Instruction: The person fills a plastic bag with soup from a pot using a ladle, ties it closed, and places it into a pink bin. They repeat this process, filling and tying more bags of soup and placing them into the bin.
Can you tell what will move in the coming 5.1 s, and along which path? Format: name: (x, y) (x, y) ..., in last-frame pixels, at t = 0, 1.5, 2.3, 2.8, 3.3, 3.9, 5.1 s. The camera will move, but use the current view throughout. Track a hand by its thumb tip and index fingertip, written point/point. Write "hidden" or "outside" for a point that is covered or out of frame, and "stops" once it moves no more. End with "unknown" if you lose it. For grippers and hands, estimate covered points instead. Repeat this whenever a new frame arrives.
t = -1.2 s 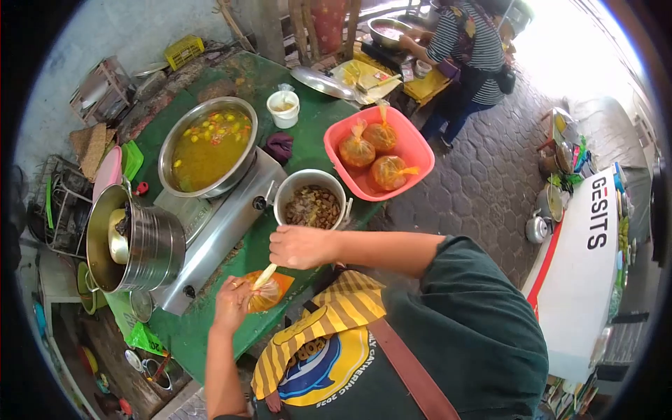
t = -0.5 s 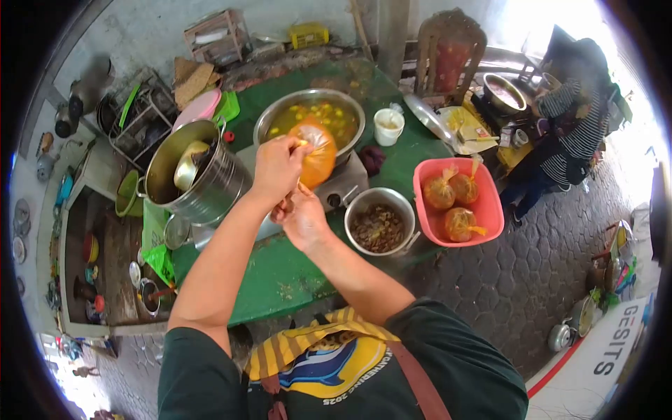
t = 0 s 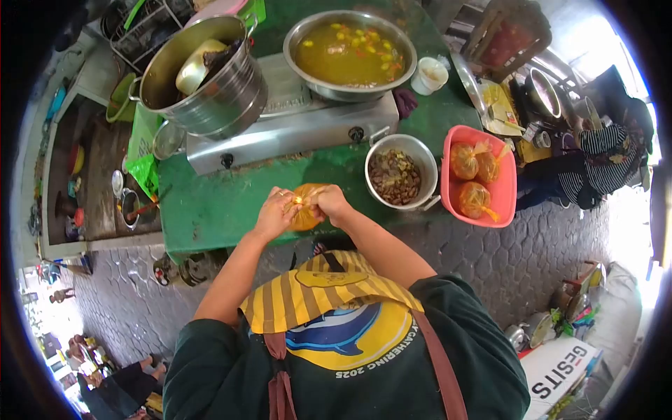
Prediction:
plastic bag of orange soup: (304, 208) (309, 211) (310, 209) (309, 210) (306, 210) (316, 205) (521, 189)
left hand: (298, 207)/(297, 200) (303, 212)/(300, 211) (302, 210)/(298, 209) (304, 207)/(298, 205) (295, 199)/(293, 193) (293, 211)/(289, 212) (509, 176)/(506, 186)
right hand: (309, 197)/(309, 202) (308, 208)/(306, 204) (305, 205)/(303, 208) (305, 199)/(304, 204) (303, 210)/(301, 202) (299, 212)/(299, 207) (494, 213)/(493, 212)

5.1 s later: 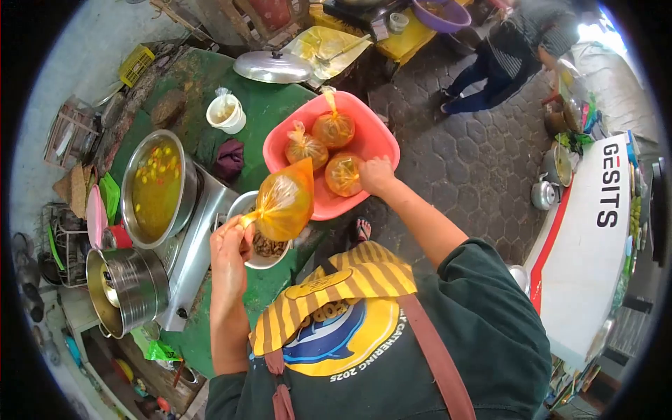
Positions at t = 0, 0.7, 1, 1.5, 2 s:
plastic bag of orange soup: (284, 203) (320, 172) (325, 172) (319, 176) (305, 177)
knotted plastic bag of orange soup: (344, 174) (360, 152) (355, 153) (340, 147) (332, 145)
left hand: (241, 227)/(246, 242) (316, 188)/(321, 200) (333, 195)/(336, 204) (328, 196)/(331, 200) (319, 185)/(319, 184)
right hand: (366, 174)/(367, 170) (375, 142)/(373, 153) (368, 146)/(367, 156) (350, 174)/(335, 154) (328, 195)/(320, 186)

